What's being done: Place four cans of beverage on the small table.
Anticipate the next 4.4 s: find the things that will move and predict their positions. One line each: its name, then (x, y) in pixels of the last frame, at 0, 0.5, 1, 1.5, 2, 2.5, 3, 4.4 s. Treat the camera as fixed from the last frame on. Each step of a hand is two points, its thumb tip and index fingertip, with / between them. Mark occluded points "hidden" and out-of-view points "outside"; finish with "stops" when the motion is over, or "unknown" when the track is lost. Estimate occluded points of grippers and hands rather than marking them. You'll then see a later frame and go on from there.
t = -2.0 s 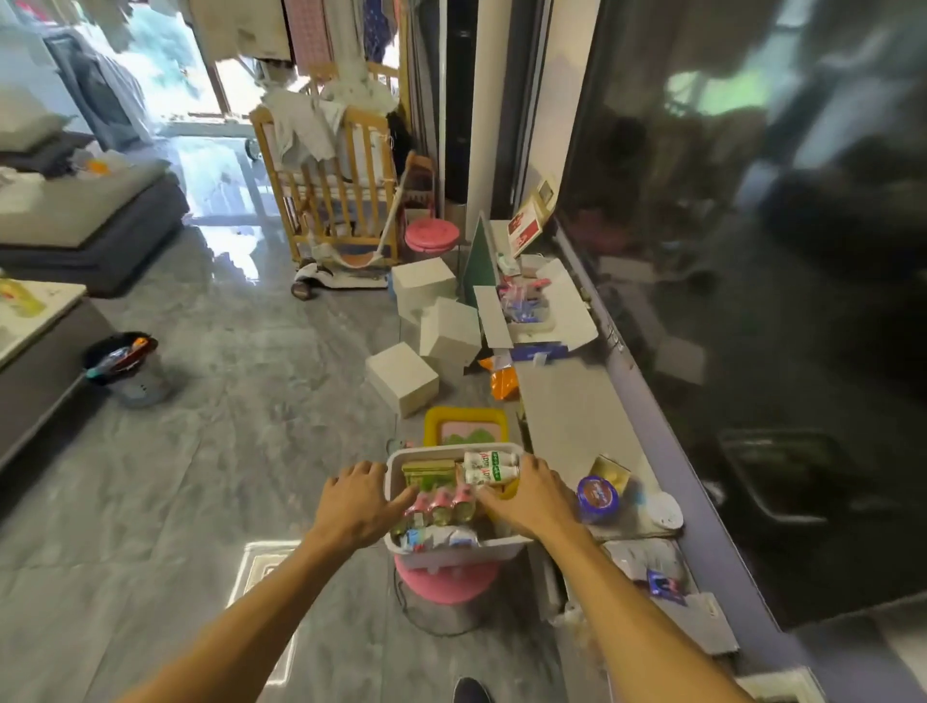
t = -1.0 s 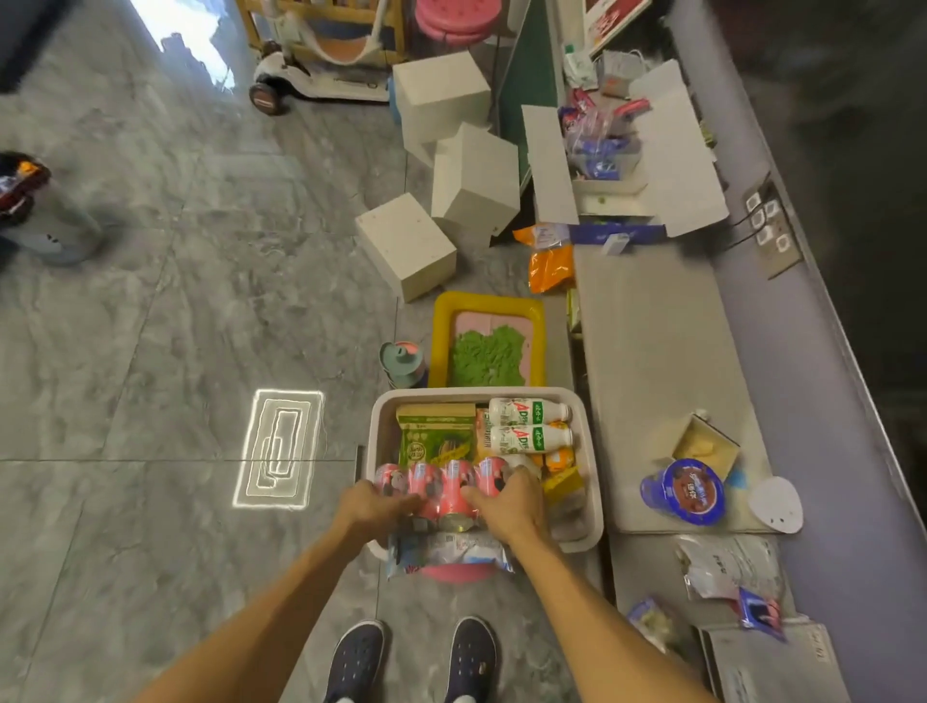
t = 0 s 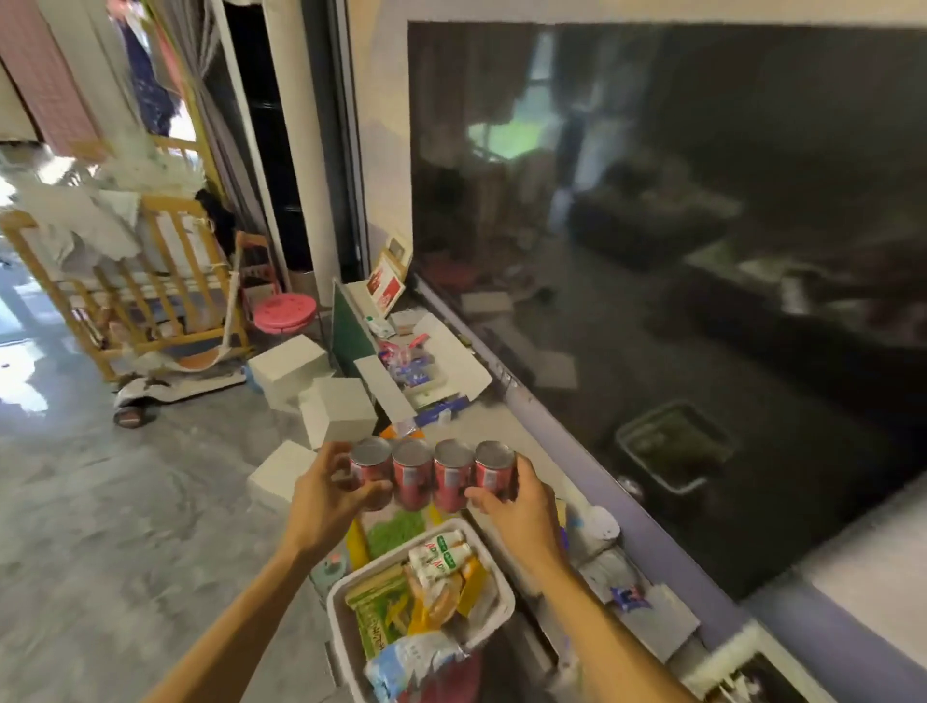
four-pack of red cans: (433, 471) (795, 682) hidden hidden hidden hidden hidden hidden
left hand: (392, 490)/(360, 455) (718, 662)/(686, 575) unknown
right hand: (468, 496)/(493, 463) outside unknown

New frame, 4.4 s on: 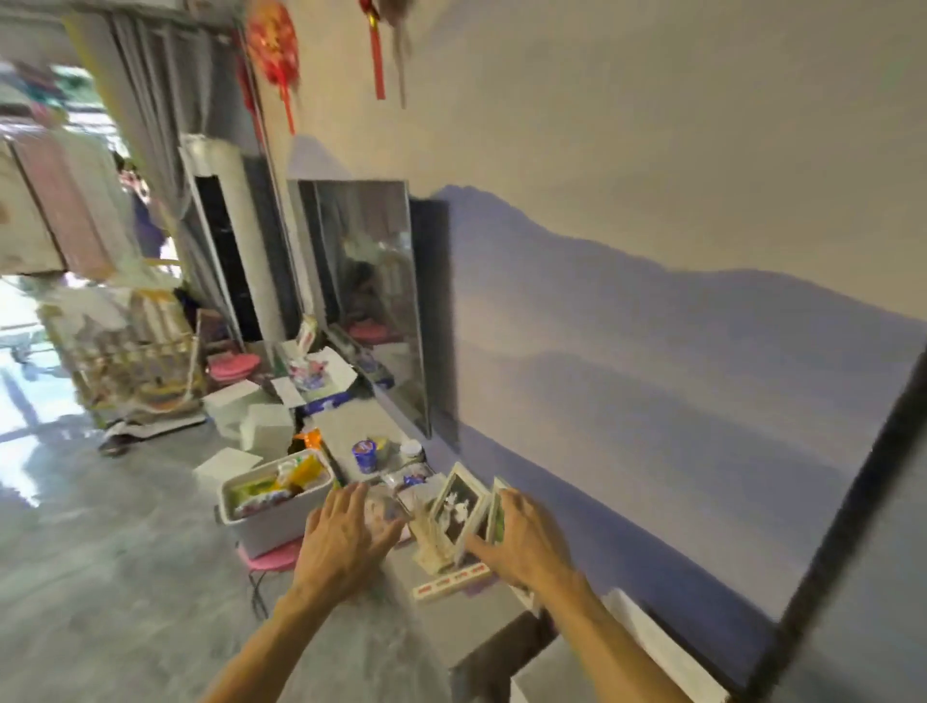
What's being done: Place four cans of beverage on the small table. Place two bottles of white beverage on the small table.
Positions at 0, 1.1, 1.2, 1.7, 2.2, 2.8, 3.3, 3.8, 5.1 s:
small white drink bottle: (296, 459) (296, 459) (296, 459) (296, 459) (296, 459) (302, 465) (296, 464) (267, 393) (366, 340)
small white drink bottle: hidden (297, 468) (297, 468) (297, 468) (297, 468) (310, 472) (304, 465) (286, 393) (366, 340)
left hand: (406, 511)/(369, 474) (235, 409)/(216, 411) (235, 399)/(216, 409) (248, 402)/(236, 411) (282, 442)/(274, 444) (292, 467)/(292, 467) (292, 470)/(286, 469) (273, 396)/(265, 396) (356, 349)/(370, 333)
right hand: (460, 527)/(497, 487) (270, 400)/(300, 392) (269, 398)/(297, 390) (262, 407)/(288, 402) (283, 450)/(300, 452) (298, 464)/(308, 475) (292, 459)/(302, 465) (277, 396)/(286, 391) (356, 336)/(375, 333)

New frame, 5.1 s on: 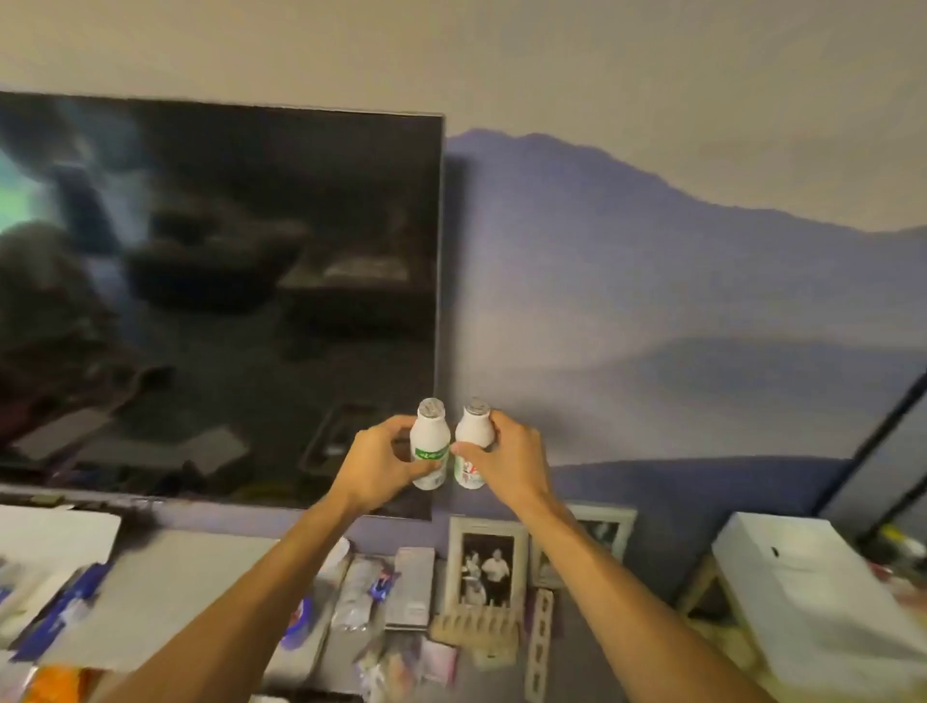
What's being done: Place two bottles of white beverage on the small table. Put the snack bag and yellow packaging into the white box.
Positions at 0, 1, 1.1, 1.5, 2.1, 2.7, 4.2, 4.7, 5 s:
small white drink bottle: (429, 444) outside outside outside (904, 613) (873, 614) hidden hidden hidden
small white drink bottle: (472, 444) outside outside outside outside (908, 610) hidden hidden hidden
left hand: (436, 470)/(428, 428) outside outside outside outside/(900, 612) (896, 619)/(861, 606) outside outside outside
right hand: (449, 447)/(473, 422) outside outside outside outside (904, 621)/(896, 594) outside/(752, 559) outside outside/(313, 696)

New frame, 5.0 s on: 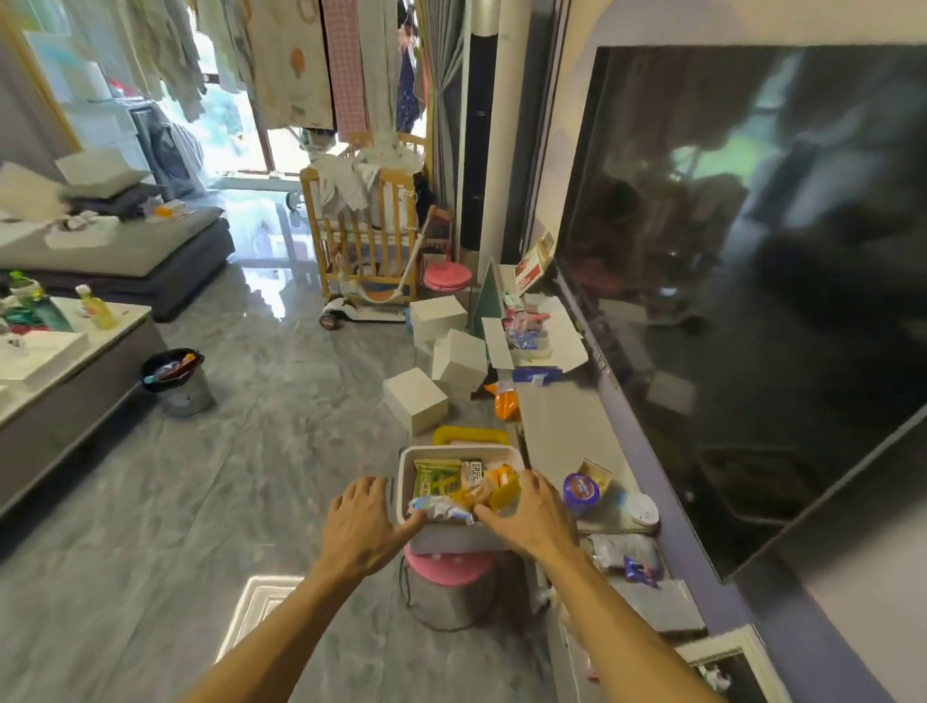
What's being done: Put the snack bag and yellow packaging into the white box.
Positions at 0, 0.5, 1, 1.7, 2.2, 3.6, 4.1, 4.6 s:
white and blue snack bag: (440, 509) (440, 509) (440, 509) (444, 492) (462, 365) outside hidden hidden
yellow bread packet: (471, 494) (471, 494) (471, 494) (462, 471) (507, 364) hidden hidden hidden
left hand: (429, 505)/(388, 478) (446, 455)/(418, 444) (449, 494)/(432, 471) (433, 516)/(434, 495) (446, 385)/(446, 362) outside unknown
right hand: (473, 501)/(526, 464) (459, 451)/(494, 434) (467, 487)/(477, 466) (479, 479)/(472, 461) (495, 365)/(510, 358) unknown

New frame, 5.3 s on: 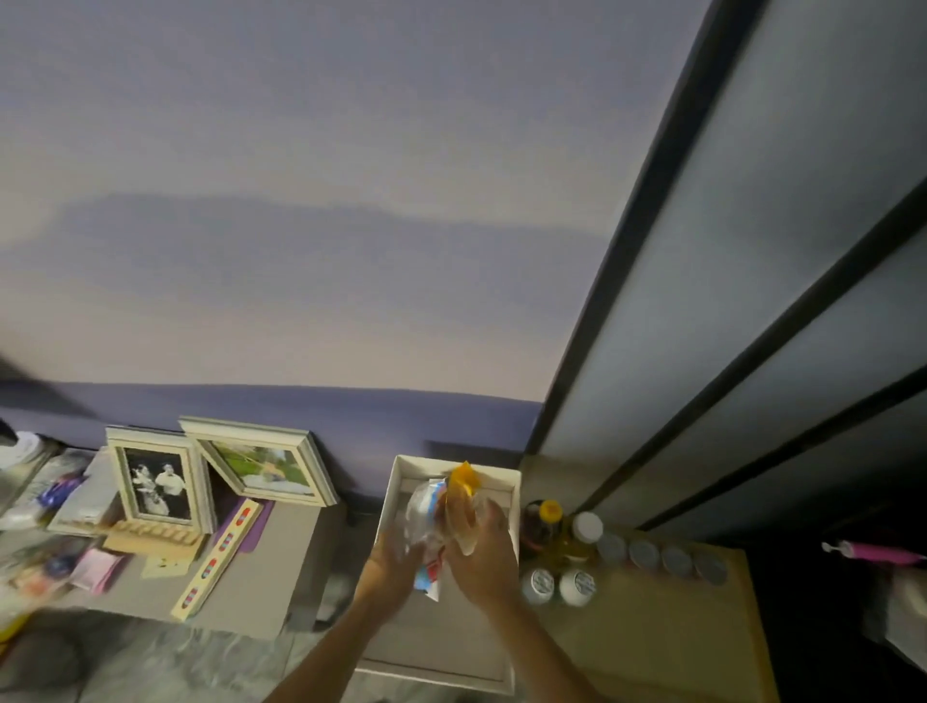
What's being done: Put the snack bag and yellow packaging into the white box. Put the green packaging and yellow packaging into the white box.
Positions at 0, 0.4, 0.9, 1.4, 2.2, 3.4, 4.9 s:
white and blue snack bag: (426, 530) (415, 558) stops
left hand: (435, 536)/(417, 525) (297, 503)/(251, 457) outside unknown
right hand: (440, 523)/(470, 500) (349, 495)/(401, 413) outside outside outside outside outside

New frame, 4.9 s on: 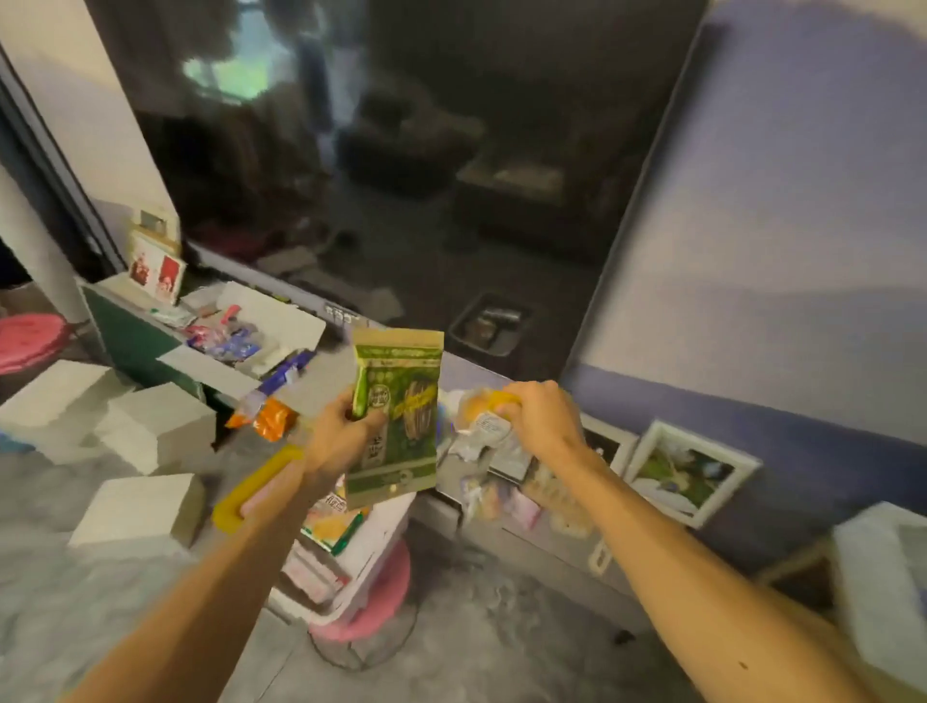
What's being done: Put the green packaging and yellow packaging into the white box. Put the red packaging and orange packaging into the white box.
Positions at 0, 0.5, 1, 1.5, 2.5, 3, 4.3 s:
green snack packet: (395, 415) (750, 511) outside outside (912, 607) outside outside
yellow and clear snack packet: (485, 415) (875, 566) outside outside outside outside hidden
left hand: (382, 414)/(386, 398) (732, 500)/(734, 484) outside outside (896, 601)/(860, 579) outside outside/(744, 587)
right hand: (500, 405)/(506, 412) (896, 548)/(897, 561) outside outside outside outside outside/(905, 483)

